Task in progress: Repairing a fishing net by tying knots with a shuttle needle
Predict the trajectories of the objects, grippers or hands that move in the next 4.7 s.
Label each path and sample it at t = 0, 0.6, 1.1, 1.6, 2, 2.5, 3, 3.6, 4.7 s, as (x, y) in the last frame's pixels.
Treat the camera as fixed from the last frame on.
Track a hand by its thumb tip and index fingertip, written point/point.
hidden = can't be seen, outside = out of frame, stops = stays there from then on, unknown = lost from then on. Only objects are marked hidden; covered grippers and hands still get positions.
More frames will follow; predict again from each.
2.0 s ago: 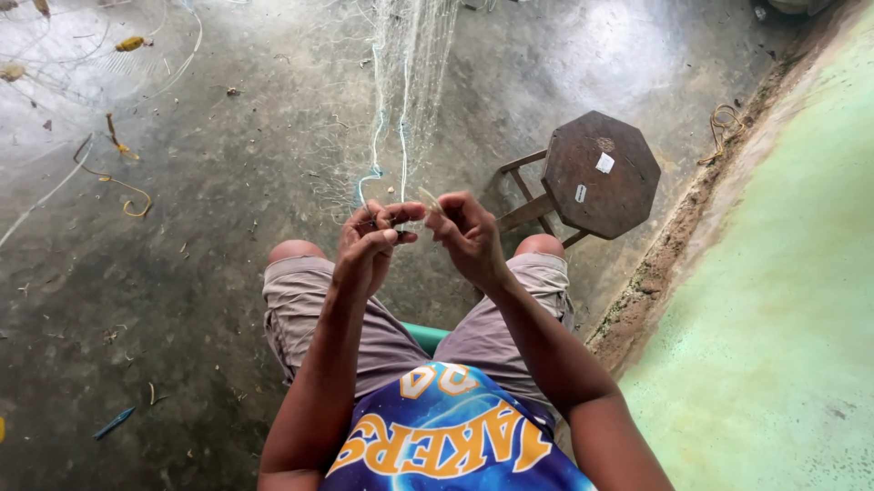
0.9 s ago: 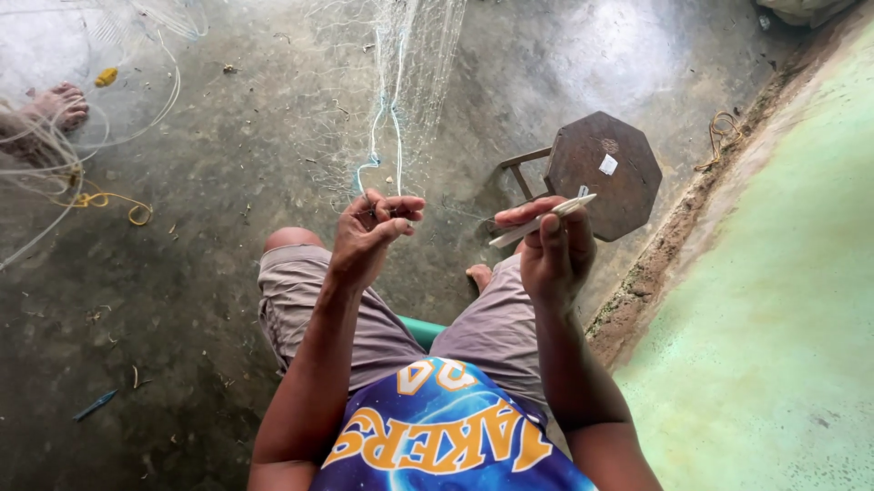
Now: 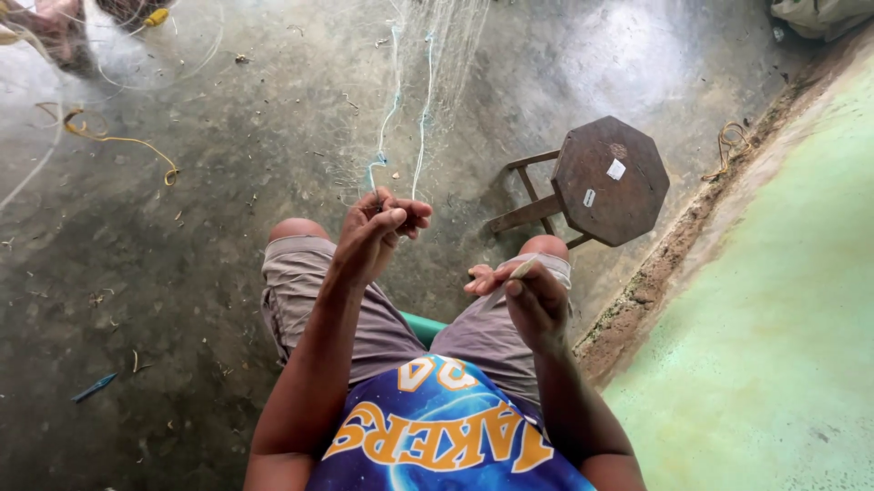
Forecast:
white netting shuttle needle: (507, 284) (528, 273) (537, 255) (420, 196) (275, 201) (469, 170) (478, 150) (477, 149) (473, 145)
clear fishing net with pale blue rope: (414, 98) (408, 92) (409, 85) (420, 80) (439, 65) (438, 43) (454, 59) (462, 56) (446, 50)
left hand: (403, 212)/(387, 213) (422, 217)/(391, 219) (415, 203)/(379, 208) (409, 201)/(376, 210) (432, 193)/(407, 193) (447, 163)/(417, 165) (457, 156)/(430, 152) (462, 158)/(435, 154) (463, 159)/(434, 158)
right hand: (516, 286)/(495, 276) (537, 271)/(518, 264) (548, 257)/(530, 248) (421, 212)/(408, 198) (299, 209)/(308, 213) (482, 175)/(474, 168) (479, 158)/(478, 144) (473, 156)/(477, 141) (461, 142)/(471, 130)

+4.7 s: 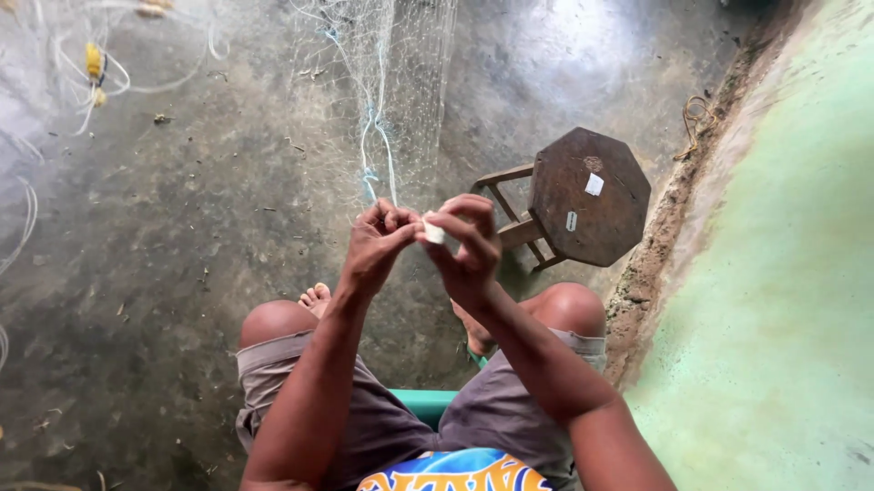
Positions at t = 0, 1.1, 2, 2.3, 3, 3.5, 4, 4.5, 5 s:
white netting shuttle needle: (433, 233) (430, 214) (425, 220) (399, 220) (464, 278) (429, 347) (418, 370) (455, 329) (429, 294)
clear fishing net with pale blue rope: (382, 106) (367, 120) (378, 120) (376, 110) (378, 113) (371, 130) (356, 137) stops
left hand: (425, 225)/(391, 228) (419, 220)/(383, 221) (427, 231)/(393, 229) (434, 229)/(403, 230) (428, 226)/(392, 228) (416, 229)/(390, 235) (416, 231)/(394, 235) (408, 214)/(400, 213) (402, 210)/(402, 216)
right hand: (418, 233)/(427, 217) (440, 225)/(437, 207) (433, 224)/(434, 205) (397, 224)/(402, 204) (457, 283)/(450, 270) (416, 344)/(411, 334) (402, 366)/(396, 357) (443, 337)/(427, 337) (409, 296)/(400, 292)

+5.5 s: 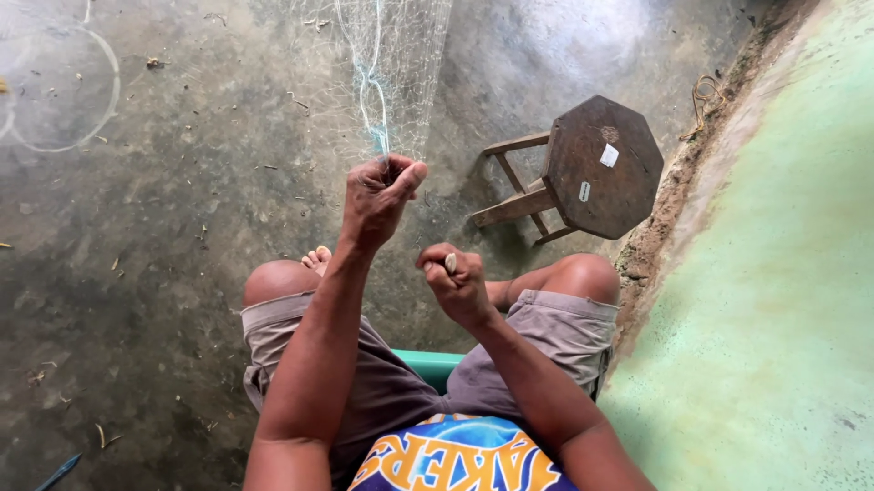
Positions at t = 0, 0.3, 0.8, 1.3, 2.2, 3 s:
white netting shuttle needle: (451, 263) (494, 226) (499, 216) (520, 210) hidden (477, 175)
clear fishing net with pale blue rope: (382, 79) (389, 64) (411, 45) (430, 16) (451, 29) (460, 1)
small razor blade: (584, 191) (584, 191) (584, 191) (584, 191) (555, 175) (499, 142)
left hand: (424, 165)/(420, 175) (427, 174)/(414, 151) (428, 185)/(416, 156) (426, 183)/(409, 157) (481, 189)/(468, 161) (487, 137)/(482, 114)
right hand: (427, 259)/(419, 265) (467, 235)/(458, 235) (474, 229)/(464, 227) (519, 202)/(529, 199) (556, 178)/(558, 177) (496, 147)/(497, 146)

